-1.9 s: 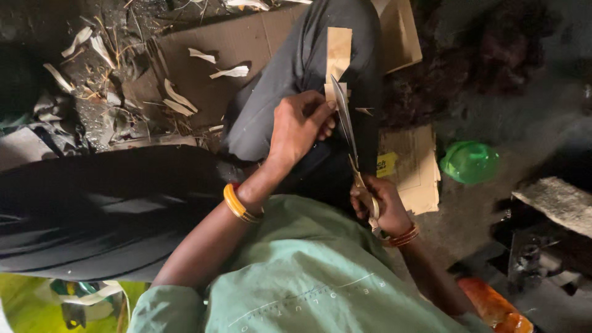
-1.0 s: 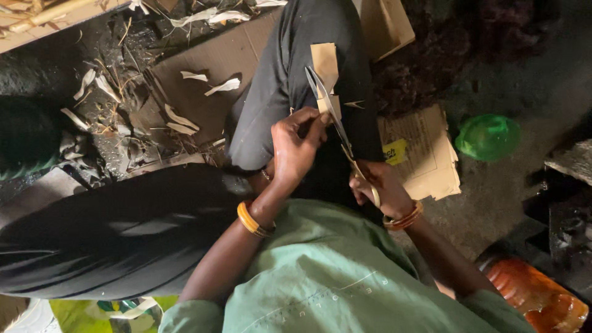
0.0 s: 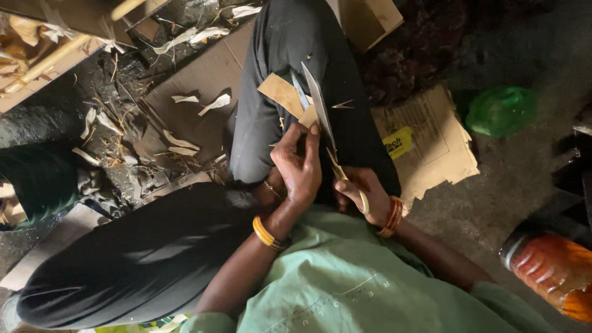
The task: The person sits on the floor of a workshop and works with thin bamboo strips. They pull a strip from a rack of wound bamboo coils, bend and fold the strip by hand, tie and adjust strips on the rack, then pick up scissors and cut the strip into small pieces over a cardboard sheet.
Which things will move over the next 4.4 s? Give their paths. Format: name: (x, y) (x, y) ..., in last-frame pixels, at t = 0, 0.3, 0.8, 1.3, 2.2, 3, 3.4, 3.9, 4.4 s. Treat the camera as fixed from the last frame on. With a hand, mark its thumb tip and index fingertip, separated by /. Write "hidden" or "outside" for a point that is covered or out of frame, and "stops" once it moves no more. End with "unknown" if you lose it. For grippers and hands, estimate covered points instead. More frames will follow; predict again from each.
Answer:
large brass-handled scissors: (331, 146) (328, 143) (394, 85) (369, 111) (434, 108) (350, 131) (383, 133) (363, 140) (358, 141)
notched tan cardboard strip: (290, 100) (286, 94) (210, 101) hidden hidden hidden hidden hidden hidden
stained rectangular cardboard sheet: (368, 16) (368, 16) (368, 16) (368, 16) outside (303, 90) (317, 31) (353, 42) (355, 48)
left hand: (312, 126)/(307, 141) (308, 123)/(308, 135) (214, 131)/(208, 131) outside outside (256, 72)/(248, 60) (269, 73)/(267, 76) (310, 100)/(312, 98) (313, 106)/(315, 106)
right hand: (337, 183)/(336, 188) (335, 183)/(336, 188) (357, 154)/(365, 145) (353, 157)/(356, 154) (392, 141)/(397, 142) (362, 163)/(364, 171) (392, 175)/(392, 176) (372, 175)/(373, 173) (362, 173)/(366, 177)

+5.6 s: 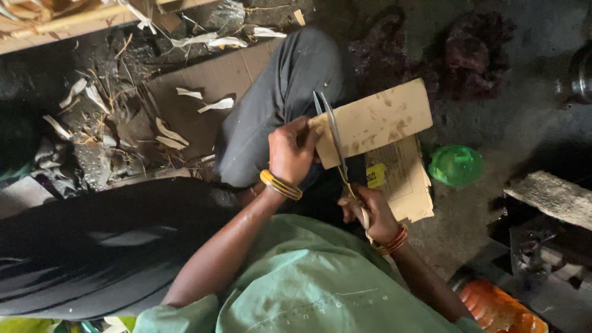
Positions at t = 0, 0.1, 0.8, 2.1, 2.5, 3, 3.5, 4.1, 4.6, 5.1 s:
large brass-handled scissors: (342, 166) (339, 165) (296, 178) (334, 171) (330, 171) (328, 166) (332, 161) (353, 117) (317, 164) (339, 135)
stained rectangular cardboard sheet: (372, 122) (370, 120) (308, 138) stops
small folded cardboard strip: hidden hidden (267, 164) (306, 150) (305, 158) (311, 169) (306, 166) (309, 177) (308, 194) (300, 185)
left hand: (321, 129)/(316, 136) (320, 128)/(317, 136) (263, 144)/(264, 145) (305, 120)/(301, 119) (305, 130)/(303, 125) (310, 145)/(308, 139) (303, 146)/(303, 150) (293, 170)/(301, 171) (306, 188)/(313, 177) (292, 187)/(290, 182)
right hand: (342, 201)/(343, 204) (339, 201)/(340, 205) (316, 204)/(315, 218) (339, 212)/(342, 211) (331, 207)/(337, 210) (328, 204)/(333, 209) (327, 198)/(334, 199) (322, 174)/(335, 167) (319, 184)/(330, 180) (305, 187)/(319, 182)

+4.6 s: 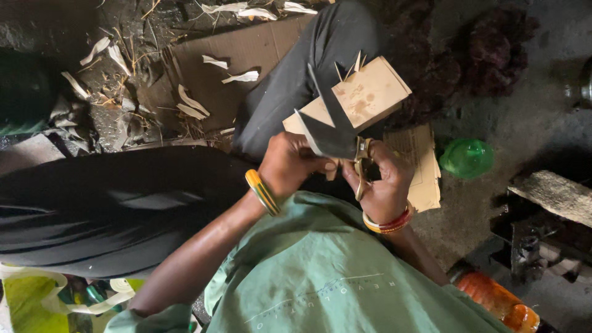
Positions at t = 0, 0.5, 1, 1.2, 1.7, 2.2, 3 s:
large brass-handled scissors: (344, 139) (373, 109) (374, 150) (366, 152) (358, 142) (355, 140) (413, 123)
small folded cardboard strip: (332, 169) (328, 158) (332, 93) (346, 98) (344, 110) (342, 110) (335, 141)
left hand: (329, 163)/(337, 153) (319, 159)/(318, 153) (325, 95)/(327, 83) (341, 103)/(342, 90) (342, 111)/(345, 98) (342, 115)/(345, 101) (329, 129)/(338, 121)
right hand: (344, 159)/(356, 155) (332, 160)/(348, 155) (376, 184)/(367, 189) (368, 188)/(362, 191) (358, 180)/(356, 187) (350, 173)/(350, 183) (369, 172)/(387, 161)

